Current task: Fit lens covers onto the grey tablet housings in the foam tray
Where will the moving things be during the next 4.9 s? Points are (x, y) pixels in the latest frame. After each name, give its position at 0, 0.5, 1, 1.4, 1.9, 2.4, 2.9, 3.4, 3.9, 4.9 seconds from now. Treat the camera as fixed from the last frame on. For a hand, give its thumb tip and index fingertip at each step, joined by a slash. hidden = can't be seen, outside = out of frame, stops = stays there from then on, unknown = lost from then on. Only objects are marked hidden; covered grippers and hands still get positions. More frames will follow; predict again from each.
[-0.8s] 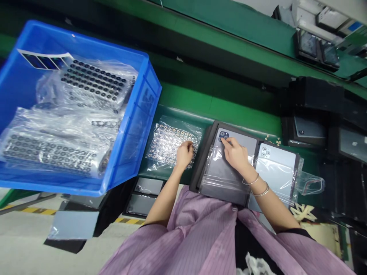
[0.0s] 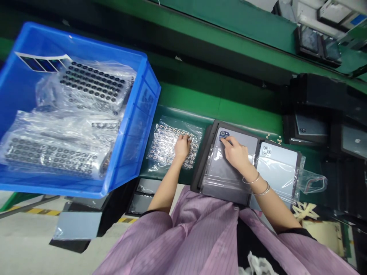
left hand: (190, 139)/(190, 138) (190, 139)/(191, 139) (206, 137)/(215, 131) (209, 138)/(212, 134) (209, 135)/(209, 138) (219, 140)/(219, 141) (218, 142)/(221, 137) (218, 145)/(221, 140) (217, 144)/(221, 139) (189, 139)/(188, 139)
right hand: (228, 146)/(222, 140) (228, 140)/(223, 137) (233, 144)/(226, 142) (242, 151)/(234, 148) (248, 158)/(240, 155) (250, 164)/(243, 160) (249, 165)/(243, 162) (248, 165)/(241, 162) (248, 166)/(241, 162) (249, 169)/(242, 166)

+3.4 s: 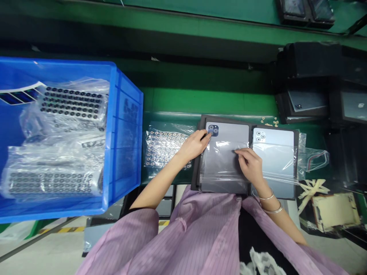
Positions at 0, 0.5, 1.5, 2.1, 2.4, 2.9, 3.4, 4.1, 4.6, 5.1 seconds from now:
small round black lens cover: hidden hidden hidden hidden hidden (187, 141) (250, 189) (281, 180) (275, 155) (257, 134)
left hand: (208, 140)/(211, 135) (207, 139)/(211, 133) (182, 139)/(182, 140) (183, 139)/(180, 138) (184, 139)/(180, 139) (185, 141)/(185, 141) (249, 195)/(254, 203) (282, 183)/(293, 180) (274, 155)/(284, 148) (258, 137)/(261, 131)
right hand: (242, 155)/(234, 153) (241, 156)/(234, 154) (243, 159)/(235, 157) (243, 160)/(236, 158) (244, 161)/(237, 159) (246, 162)/(238, 160) (257, 189)/(250, 191) (286, 180)/(283, 186) (281, 154)/(280, 160) (277, 153)/(277, 147)

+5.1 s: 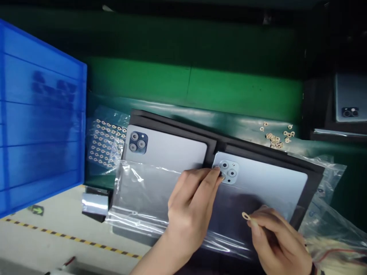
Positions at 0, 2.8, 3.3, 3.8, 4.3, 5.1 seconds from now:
small round black lens cover: (221, 175) hidden (228, 165) stops
beige ring-shaped backing paper: (245, 216) hidden (243, 212) (290, 144) hidden hidden
left hand: (217, 181)/(223, 174) (225, 185)/(223, 166) (214, 196)/(221, 182) (124, 210)/(129, 209) (132, 138)/(133, 137) (141, 135)/(137, 132)

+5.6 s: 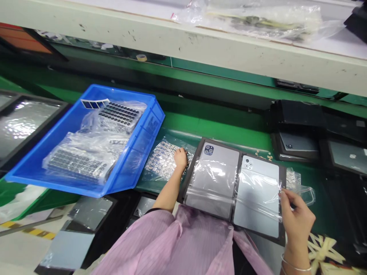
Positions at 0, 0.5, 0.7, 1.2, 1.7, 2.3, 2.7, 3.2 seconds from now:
small round black lens cover: hidden hidden (183, 150) (254, 210) (264, 206) (270, 198) (267, 192) (251, 169)
beige ring-shaped backing paper: hidden hidden hidden hidden hidden hidden (270, 190) (272, 167)
left hand: (187, 152)/(184, 151) (187, 150)/(184, 149) (187, 150)/(187, 153) (252, 217)/(256, 221) (262, 209)/(269, 211) (270, 201)/(276, 195) (271, 194)/(273, 190) (251, 170)/(254, 166)
right hand: (282, 194)/(282, 191) (283, 196)/(282, 193) (277, 195)/(276, 192) (256, 211)/(253, 214) (269, 206)/(265, 213) (273, 198)/(272, 205) (271, 193)/(272, 198) (275, 170)/(274, 171)

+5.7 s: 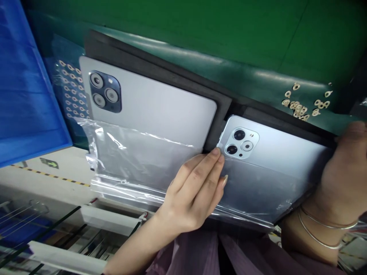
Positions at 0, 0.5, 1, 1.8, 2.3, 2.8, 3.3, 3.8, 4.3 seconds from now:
left hand: (216, 178)/(226, 162) (234, 174)/(233, 153) (62, 154)/(85, 142) (116, 86)/(113, 82) (118, 85)/(114, 80) (31, 88)/(59, 94) unknown

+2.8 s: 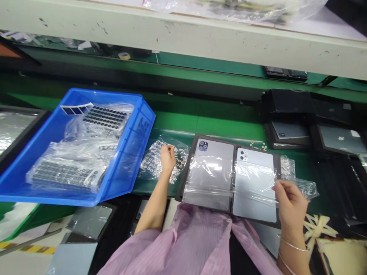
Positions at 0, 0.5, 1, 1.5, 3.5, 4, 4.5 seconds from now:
small round black lens cover: (171, 148) (253, 209) (266, 195) (269, 182) (245, 153) stops
left hand: (176, 147)/(177, 150) (249, 211)/(240, 218) (262, 199)/(270, 193) (267, 183)/(274, 177) (244, 154)/(243, 150) (241, 147)/(241, 145) (245, 150)/(241, 148)
right hand: (274, 183)/(273, 183) (256, 209)/(254, 214) (268, 194)/(266, 203) (270, 179)/(268, 190) unknown

